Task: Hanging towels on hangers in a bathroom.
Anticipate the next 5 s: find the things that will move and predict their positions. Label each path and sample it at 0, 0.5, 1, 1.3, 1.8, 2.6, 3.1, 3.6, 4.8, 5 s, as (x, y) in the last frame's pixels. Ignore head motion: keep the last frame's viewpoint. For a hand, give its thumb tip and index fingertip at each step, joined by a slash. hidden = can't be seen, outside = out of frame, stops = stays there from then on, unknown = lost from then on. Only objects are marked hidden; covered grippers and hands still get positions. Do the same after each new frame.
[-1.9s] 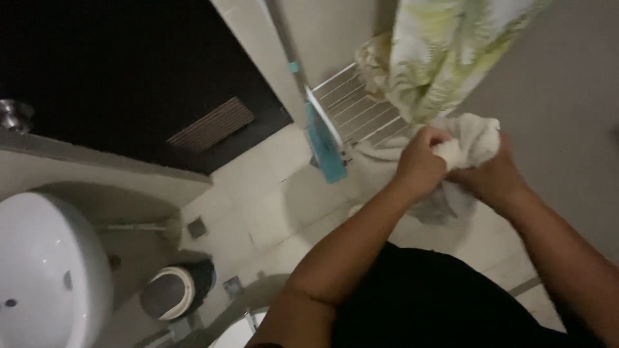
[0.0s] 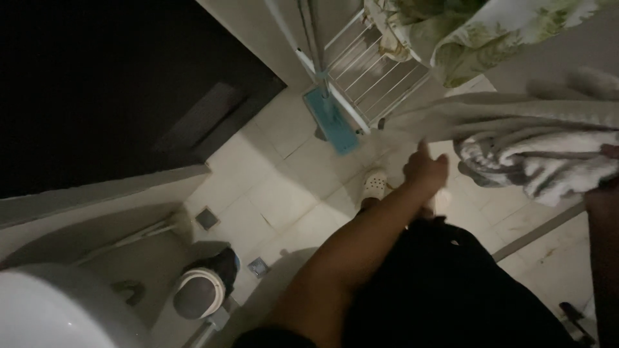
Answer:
white towel: hidden hidden (442, 70) (415, 75) (396, 87) (382, 97) (387, 98) (389, 98) (463, 159) (518, 202)
left hand: (446, 156)/(420, 139) (388, 182)/(379, 180) (366, 136)/(362, 128) (362, 155)/(367, 156) (369, 156)/(368, 154) (359, 176)/(355, 178) (361, 147)/(361, 144) (367, 140)/(369, 134) (404, 167)/(405, 167) (444, 166)/(443, 163)

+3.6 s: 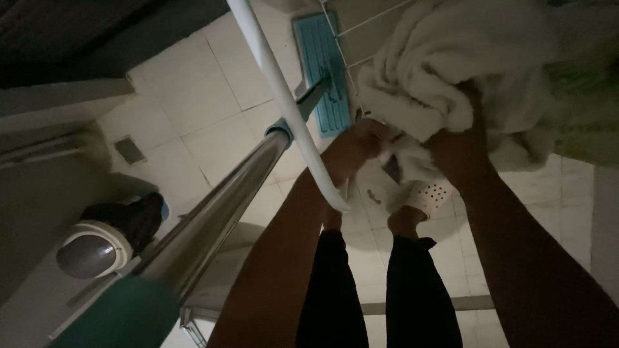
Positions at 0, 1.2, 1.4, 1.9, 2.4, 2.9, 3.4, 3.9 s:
white towel: (450, 85) outside outside hidden hidden hidden hidden hidden
left hand: (382, 150)/(389, 139) (482, 308)/(471, 285) outside unknown
right hand: (425, 117)/(443, 77) outside outside unknown

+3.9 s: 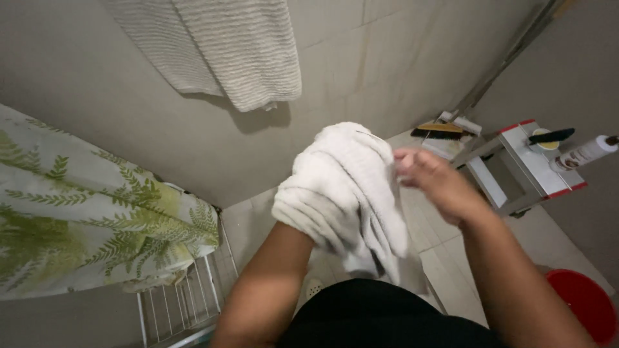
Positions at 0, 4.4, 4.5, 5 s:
white towel: (346, 193) (393, 220) (385, 222) (375, 221)
left hand: (376, 185)/(380, 176) (250, 165)/(244, 168) (282, 184)/(275, 170) (366, 189)/(375, 191)
right hand: (406, 156)/(398, 153) (556, 191)/(578, 197) (518, 185)/(540, 190) (377, 205)/(383, 191)

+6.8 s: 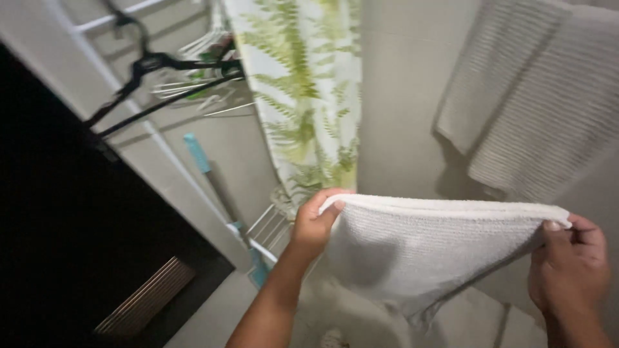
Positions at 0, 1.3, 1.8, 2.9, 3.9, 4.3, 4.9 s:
white towel: (426, 246) (249, 177) (228, 152) (241, 96) (242, 107) (251, 124) (243, 164)
white hanger: hidden (225, 38) (225, 38) (255, 44) (267, 31) (287, 68) (263, 97)
fern-print shower curtain: (305, 87) (305, 87) (298, 48) (336, 32) (339, 37) (351, 50) (337, 55)
left hand: (346, 206)/(349, 197) (253, 154)/(250, 139) (219, 121)/(222, 117) (234, 58)/(236, 55) (233, 72)/(233, 69) (250, 98)/(251, 92) (241, 139)/(243, 133)
right hand: (552, 229)/(561, 226) (266, 146)/(261, 141) (248, 75)/(248, 66) (263, 34)/(264, 23) (272, 18)/(276, 17) (291, 46)/(289, 40) (274, 90)/(276, 87)

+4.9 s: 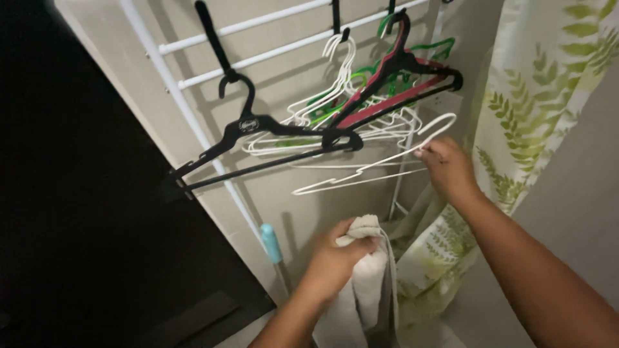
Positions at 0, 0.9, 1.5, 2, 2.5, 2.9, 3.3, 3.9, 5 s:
white towel: (366, 280) outside outside outside hidden hidden hidden outside hidden
white hanger: (401, 162) (369, 312) outside hidden hidden hidden hidden hidden outside
fern-print shower curtain: (532, 116) (489, 206) stops
left hand: (373, 241)/(371, 223) (381, 317)/(386, 301) outside outside unknown
right hand: (421, 154)/(423, 150) (412, 317)/(406, 306) outside outside unknown

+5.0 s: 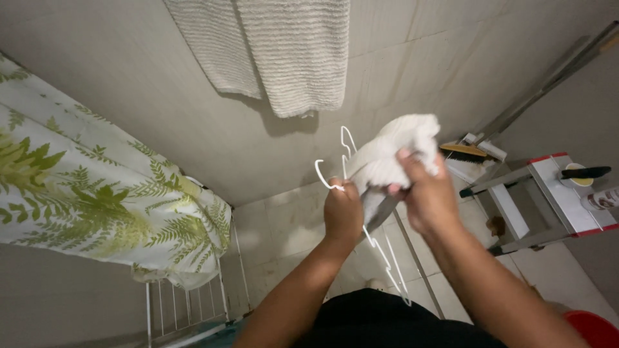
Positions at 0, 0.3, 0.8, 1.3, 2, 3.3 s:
white towel: (387, 164) (412, 153) (315, 226) (338, 208) (333, 193) (354, 217)
white hanger: (360, 215) (347, 211) (344, 197) (356, 170) (365, 150) (350, 155)
left hand: (347, 181)/(348, 187) (330, 175)/(333, 184) (350, 179)/(353, 188) (333, 179)/(338, 172) (378, 190)/(373, 172) (314, 167)/(325, 173)
right hand: (404, 154)/(407, 142) (492, 111)/(487, 106) (371, 214)/(370, 196) (394, 185)/(386, 187) (393, 175)/(382, 176) (410, 188)/(412, 169)

